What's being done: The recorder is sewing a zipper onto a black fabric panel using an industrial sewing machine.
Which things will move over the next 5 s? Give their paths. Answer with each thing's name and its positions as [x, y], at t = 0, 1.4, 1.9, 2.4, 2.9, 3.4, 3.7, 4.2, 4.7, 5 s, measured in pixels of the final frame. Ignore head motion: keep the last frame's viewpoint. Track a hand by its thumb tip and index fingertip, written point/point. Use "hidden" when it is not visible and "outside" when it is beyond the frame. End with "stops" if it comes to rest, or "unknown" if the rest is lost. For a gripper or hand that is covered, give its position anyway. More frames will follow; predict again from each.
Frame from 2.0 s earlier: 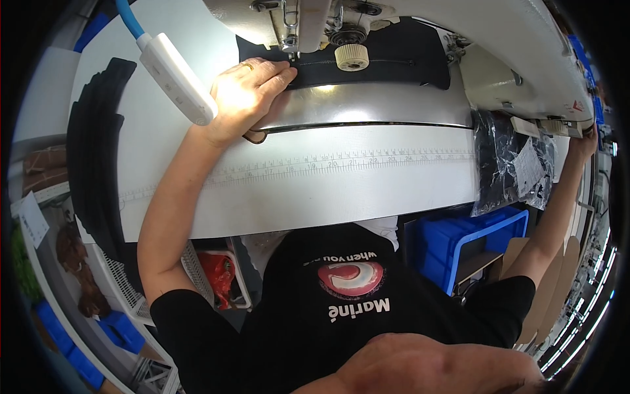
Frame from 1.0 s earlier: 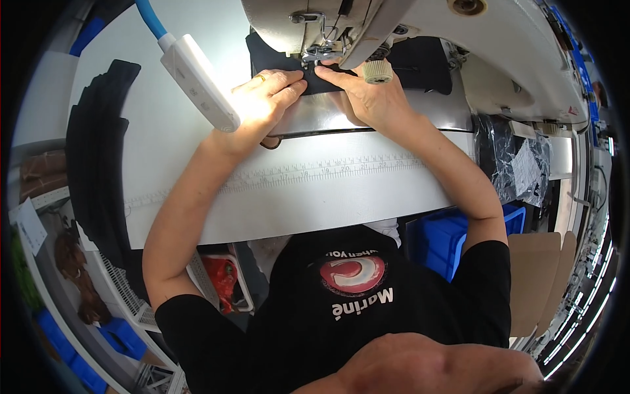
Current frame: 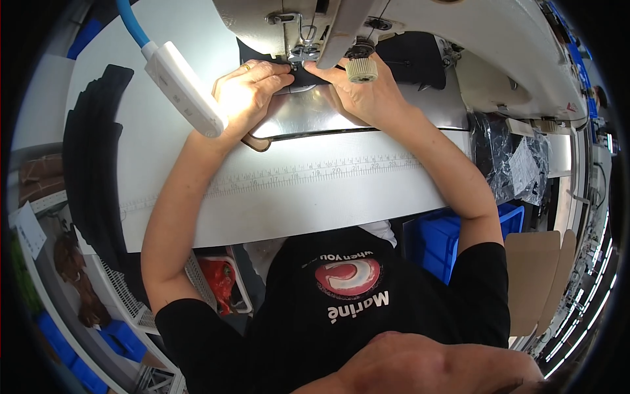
black fabric panel with zipper: [389, 59] [350, 155] [353, 150] [354, 152] [352, 152] [348, 147] [347, 132] [356, 119] [352, 129] [343, 144]
left hand: [272, 84]/[290, 75] [297, 121]/[294, 89] [301, 125]/[303, 89] [303, 122]/[308, 87] [307, 130]/[309, 89] [299, 121]/[293, 88] [290, 193]/[291, 141] [329, 179]/[319, 162] [315, 193]/[319, 175] [306, 214]/[325, 189]
right hand: [323, 87]/[323, 75] [330, 105]/[326, 86] [326, 97]/[326, 76] [326, 95]/[329, 76] [328, 95]/[325, 79] [338, 92]/[320, 74] [353, 189]/[341, 151] [382, 249]/[392, 232] [366, 220]/[365, 197] [343, 146]/[331, 123]

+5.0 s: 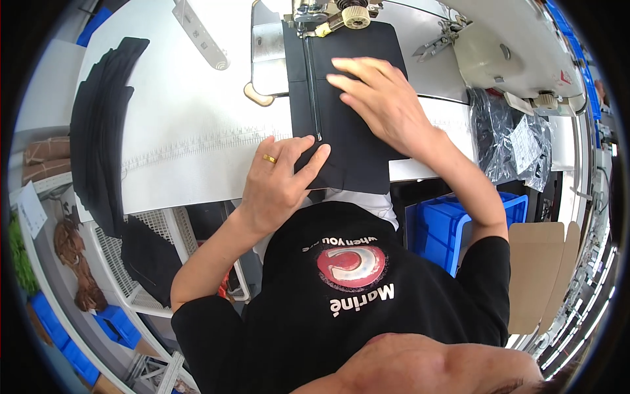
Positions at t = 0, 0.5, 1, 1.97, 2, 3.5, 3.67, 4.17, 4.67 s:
black fabric panel with zipper: [345, 106] [350, 99] [353, 101] [348, 81] [348, 80] [335, 64] [334, 63] [335, 71] [335, 70]
left hand: [307, 179]/[326, 150] [328, 197]/[319, 167] [300, 81]/[300, 65] [300, 88]/[305, 62] [300, 90]/[304, 64] [300, 70]/[303, 50] stops
right hand: [345, 108]/[333, 84] [336, 148]/[318, 121] [347, 167]/[320, 148] [343, 141]/[318, 122] [342, 139]/[318, 120] [354, 17]/[350, 38] [350, 22]/[344, 39] [333, 30]/[322, 39] [333, 44]/[320, 37]

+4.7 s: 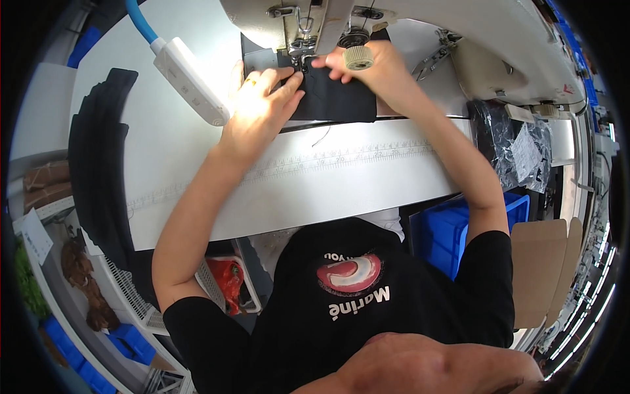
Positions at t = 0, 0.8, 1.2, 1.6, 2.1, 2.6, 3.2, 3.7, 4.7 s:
black fabric panel with zipper: [333, 94] [338, 82] [335, 79] [334, 79] [333, 81] [336, 80] [355, 101] [359, 109] [360, 105]
sewing machine handwheel: hidden hidden [586, 81] [580, 99] [585, 99] hidden hidden hidden [588, 94]
left hand: [298, 96]/[301, 76] [299, 99]/[300, 76] [297, 92]/[298, 71] [296, 94]/[298, 73] [297, 92]/[298, 73] [296, 90]/[298, 71] [253, 84]/[262, 69] [304, 116]/[302, 78] [309, 115]/[304, 76]
right hand: [329, 68]/[315, 60] [448, 113]/[434, 92] unknown

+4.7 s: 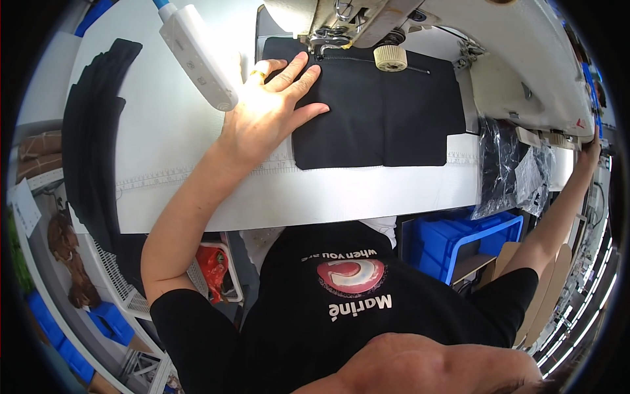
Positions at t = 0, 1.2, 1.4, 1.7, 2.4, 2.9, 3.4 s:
sewing machine handwheel: [596, 128] [596, 112] [596, 111] [588, 129] [595, 124] [595, 123] [591, 135]
left hand: [318, 110]/[318, 68] [317, 97]/[314, 63] [317, 97]/[314, 64] [313, 97]/[316, 60] [311, 96]/[314, 60] [319, 156]/[327, 107] [284, 86]/[312, 59]
right hand: [595, 126]/[588, 117] [595, 109]/[589, 105] [599, 111]/[592, 107] [594, 144]/[587, 131] [597, 119]/[589, 114] [594, 123]/[588, 115] [592, 145]/[588, 129]

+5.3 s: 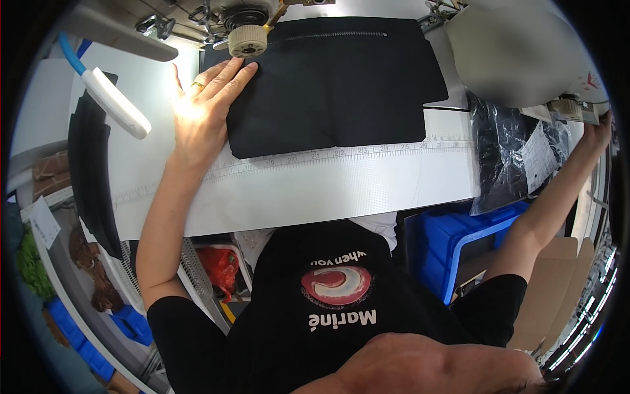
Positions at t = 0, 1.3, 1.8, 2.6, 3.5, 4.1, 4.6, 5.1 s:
black fabric panel with zipper: [330, 87] [331, 180] [324, 209] [324, 207] [254, 135] [248, 138] [251, 145] [291, 164]
metal thread snips: hidden [412, 29] [405, 42] [393, 71] [425, 83] stops
left hand: [228, 89]/[253, 62] [250, 181]/[268, 161] [263, 227]/[270, 213] [257, 225]/[263, 204] [181, 142]/[185, 118] [206, 111]/[199, 99] [206, 128]/[213, 112] [220, 169]/[217, 150]

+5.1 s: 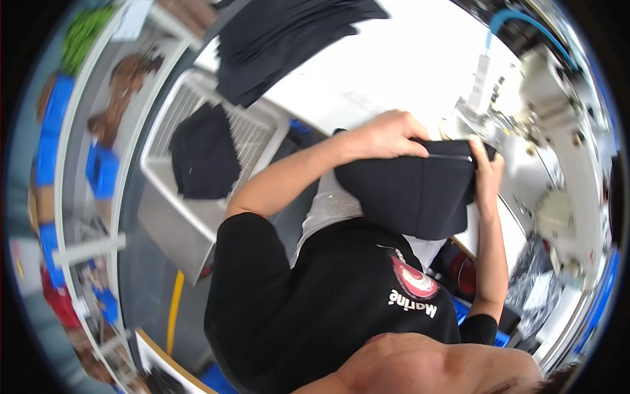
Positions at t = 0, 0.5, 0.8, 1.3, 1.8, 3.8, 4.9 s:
black fabric panel with zipper: [413, 187] [205, 154] [229, 148] hidden hidden hidden hidden
black fabric panel with slot opening: hidden hidden [301, 29] [289, 30] [310, 28] [403, 161] [438, 142]
small black rectangular fabric piece: hidden hidden hidden hidden hidden [558, 326] [486, 212]
left hand: [420, 151]/[421, 138] [179, 136]/[163, 130] outside outside [327, 40]/[315, 41] [454, 88]/[454, 82] [457, 215]/[477, 199]
right hand: [472, 139]/[468, 143] [476, 156]/[469, 153] [489, 172]/[485, 168] [478, 202]/[483, 195] [546, 317]/[547, 315] [558, 339]/[558, 335] [461, 262]/[490, 237]

